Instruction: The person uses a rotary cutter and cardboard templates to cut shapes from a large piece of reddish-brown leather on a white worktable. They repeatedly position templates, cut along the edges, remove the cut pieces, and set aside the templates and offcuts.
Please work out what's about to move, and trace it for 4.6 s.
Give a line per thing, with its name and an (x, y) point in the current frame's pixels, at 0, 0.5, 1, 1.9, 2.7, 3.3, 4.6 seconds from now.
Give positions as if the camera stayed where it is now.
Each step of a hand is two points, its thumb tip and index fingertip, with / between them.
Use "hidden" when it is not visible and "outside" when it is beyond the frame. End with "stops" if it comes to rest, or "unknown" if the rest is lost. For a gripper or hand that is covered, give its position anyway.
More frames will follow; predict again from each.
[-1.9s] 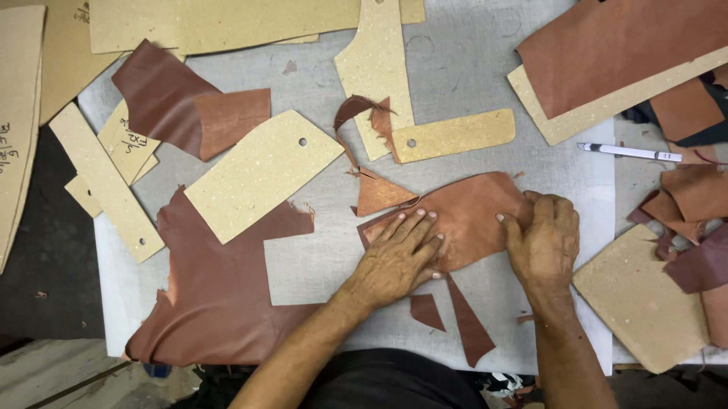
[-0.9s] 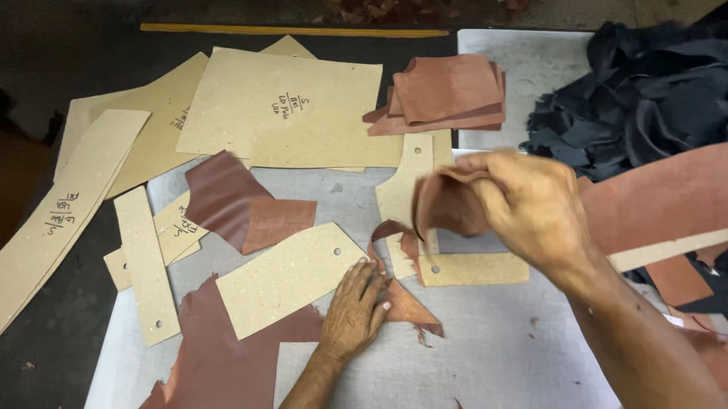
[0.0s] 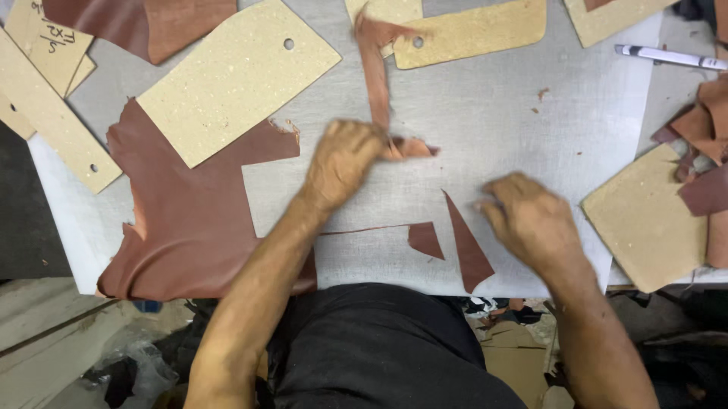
ragged curly leather scrap: (381, 114) (408, 195) (380, 166) hidden hidden hidden hidden
triangular leather scrap: (469, 252) (422, 237) hidden hidden hidden hidden hidden
small four-sided leather scrap: (425, 239) (435, 235) (446, 231) (450, 198) hidden hidden hidden
wide tapered cardboard template: (237, 80) (237, 80) (237, 80) (237, 80) (261, 68) (487, 374) hidden
large reddish-brown leather hide: (191, 222) (191, 222) (191, 222) (191, 222) (191, 222) (191, 222) (194, 194)
left hand: (380, 158)/(386, 153) (364, 249)/(374, 227) (355, 235)/(360, 221) (245, 164)/(213, 144) (200, 89)/(187, 79) (346, 301)/(367, 280) (185, 270)/(167, 247)
right hand: (476, 204)/(489, 192) (407, 254)/(425, 220) (373, 244)/(366, 208) outside (425, 213)/(426, 204) (433, 389)/(456, 389) (214, 108)/(210, 61)

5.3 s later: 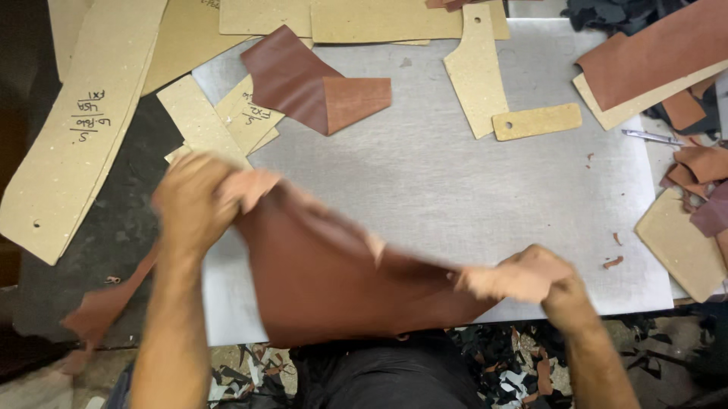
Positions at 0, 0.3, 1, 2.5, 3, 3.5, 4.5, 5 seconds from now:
large reddish-brown leather hide: (347, 278) (440, 196) (437, 200) (459, 164) (463, 166) (440, 144) (455, 165) (448, 164)
long rectangular cardboard template: (200, 123) (200, 123) (200, 123) (200, 123) (200, 123) (200, 123) (184, 173) (28, 267)
left hand: (237, 184)/(233, 177) (413, 196)/(398, 148) (289, 325)/(278, 336) (473, 273)/(458, 220) (355, 245)/(319, 215) (509, 254)/(507, 207) (194, 219)/(139, 199) (61, 321)/outside
right hand: (513, 266)/(507, 272) (555, 202)/(566, 199) (543, 205)/(550, 201) (569, 200)/(573, 195) (573, 206)/(581, 195) (567, 197)/(571, 188) (580, 205)/(581, 194) (575, 200)/(574, 192)

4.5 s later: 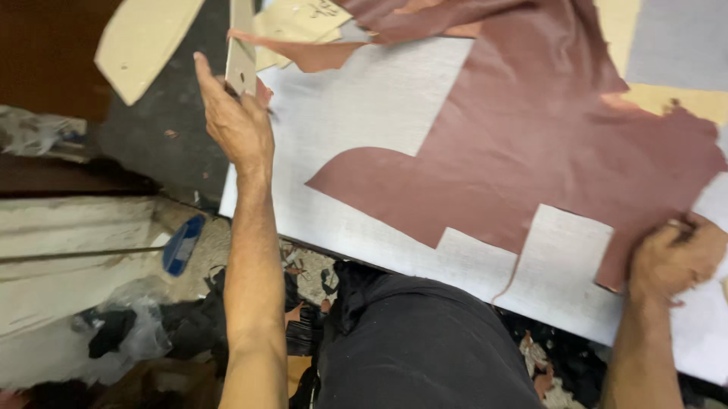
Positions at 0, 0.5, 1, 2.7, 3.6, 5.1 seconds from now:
large reddish-brown leather hide: (535, 131) (526, 127) (548, 118) (543, 130) stops
long rectangular cardboard template: (241, 48) (88, 86) (439, 182) (429, 203) (426, 207) (441, 211)
metal cutting knife: hidden hidden outside outside hidden (559, 231)
left hand: (245, 101)/(200, 63) (114, 146)/(72, 123) (345, 195)/(367, 185) (338, 205)/(342, 192) (340, 268)/(344, 250) (383, 240)/(393, 223)
right hand: (675, 227)/(683, 216) (671, 220)/(675, 210) (645, 240)/(655, 235) (472, 264)/(509, 236) outside (548, 254)/(566, 246)

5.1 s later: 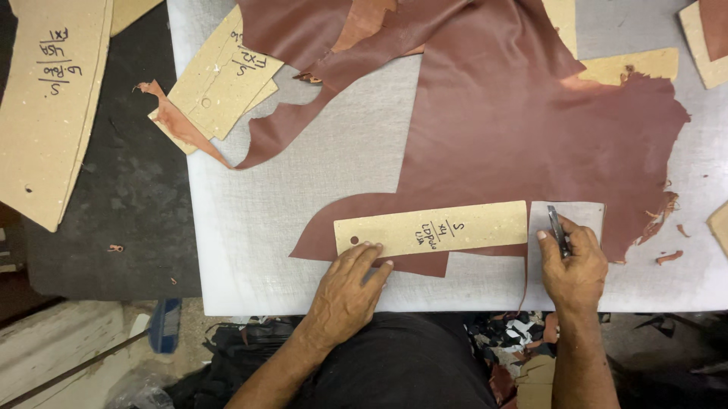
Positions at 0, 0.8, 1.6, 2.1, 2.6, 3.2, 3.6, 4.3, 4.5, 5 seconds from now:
long rectangular cardboard template: (430, 229) (369, 166) (420, 225) (430, 226) (435, 234) (435, 234) (435, 234) (432, 232) (432, 232) (426, 235)
metal cutting knife: (557, 229) (529, 229) (511, 259) (505, 259) (510, 215) (363, 214) (656, 217) (514, 243) (513, 243) (482, 204)
left hand: (382, 278)/(387, 257) (341, 234)/(319, 198) (344, 254)/(340, 232) (333, 251)/(332, 241) (402, 279)/(395, 254) (418, 290)/(406, 247) (411, 298)/(403, 252) (422, 297)/(408, 247) (424, 297)/(411, 247) (430, 289)/(420, 240)
right hand: (541, 235)/(554, 220) (510, 234)/(538, 232) (503, 256)/(513, 236) (501, 258)/(509, 236) (521, 225)/(514, 200) (380, 230)/(358, 208) (655, 228)/(652, 213) (512, 243)/(518, 226) (513, 242)/(519, 226) (494, 216)/(483, 194)

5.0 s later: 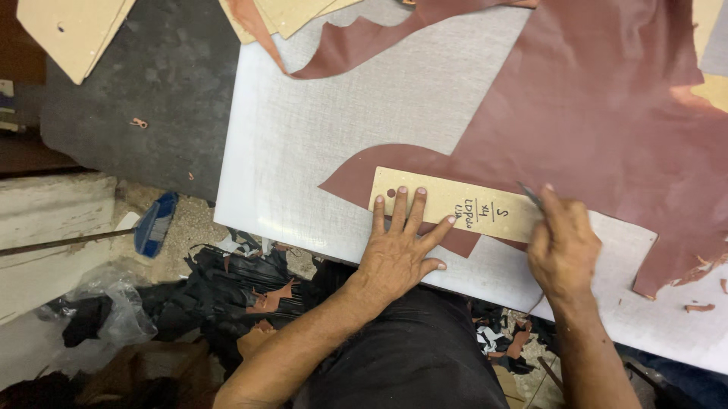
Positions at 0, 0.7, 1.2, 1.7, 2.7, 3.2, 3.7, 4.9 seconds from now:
long rectangular cardboard template: (461, 206) (461, 206) (461, 206) (461, 206) (461, 206) (461, 206) (461, 206) (491, 212)
metal cutting knife: (532, 199) (577, 206) (446, 175) (484, 192) (543, 297) (387, 201) (380, 237) (585, 265)
left hand: (444, 269)/(452, 217) (442, 273)/(449, 220) (445, 270)/(450, 217) (434, 273)/(438, 219) (496, 264)/(520, 228) (465, 190)/(448, 179) (442, 185)/(474, 193) (409, 213)/(439, 177)
right hand: (539, 215)/(536, 189) (563, 207)/(576, 190) (466, 192)/(446, 166) (510, 217)/(487, 187) (540, 312)/(554, 294) (388, 214)/(396, 194) (380, 247)/(384, 223) (595, 282)/(597, 265)

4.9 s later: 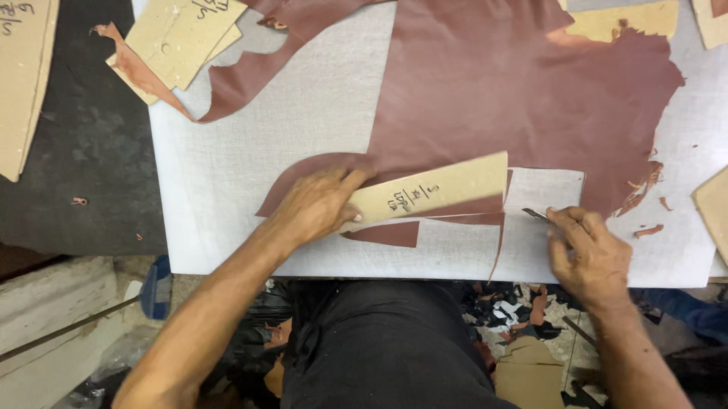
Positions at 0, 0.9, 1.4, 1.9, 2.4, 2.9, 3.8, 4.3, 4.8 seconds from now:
large reddish-brown leather hide: (500, 91) (500, 91) (500, 91) (487, 91) (490, 79) (516, 171) (484, 301) (466, 258) (440, 141)
long rectangular cardboard template: (419, 193) (179, 129) stops
metal cutting knife: (539, 217) (399, 179) (376, 33) (446, 231) (474, 223) (523, 247) (609, 290) (614, 223) (619, 140)
rectangular leather strip: (478, 206) (338, 208) (154, 112) stops
thin pointed leather offcut: (389, 234) (389, 234) (389, 234) (390, 241) (436, 231) hidden hidden hidden hidden
left hand: (354, 214)/(371, 173) (321, 259)/(324, 222) (156, 206)/(138, 191) (340, 182)/(325, 166) (333, 166)/(321, 157) (506, 331)/(525, 319) (319, 323)/(325, 321) (302, 294)/(298, 299) (236, 170)/(227, 168)
right hand: (553, 231)/(549, 213) (350, 185)/(354, 180) (357, 66)/(367, 55) (428, 240)/(460, 236) (473, 237)/(482, 225) outside (593, 283)/(591, 265) (595, 192)/(589, 180) (617, 151)/(638, 133)

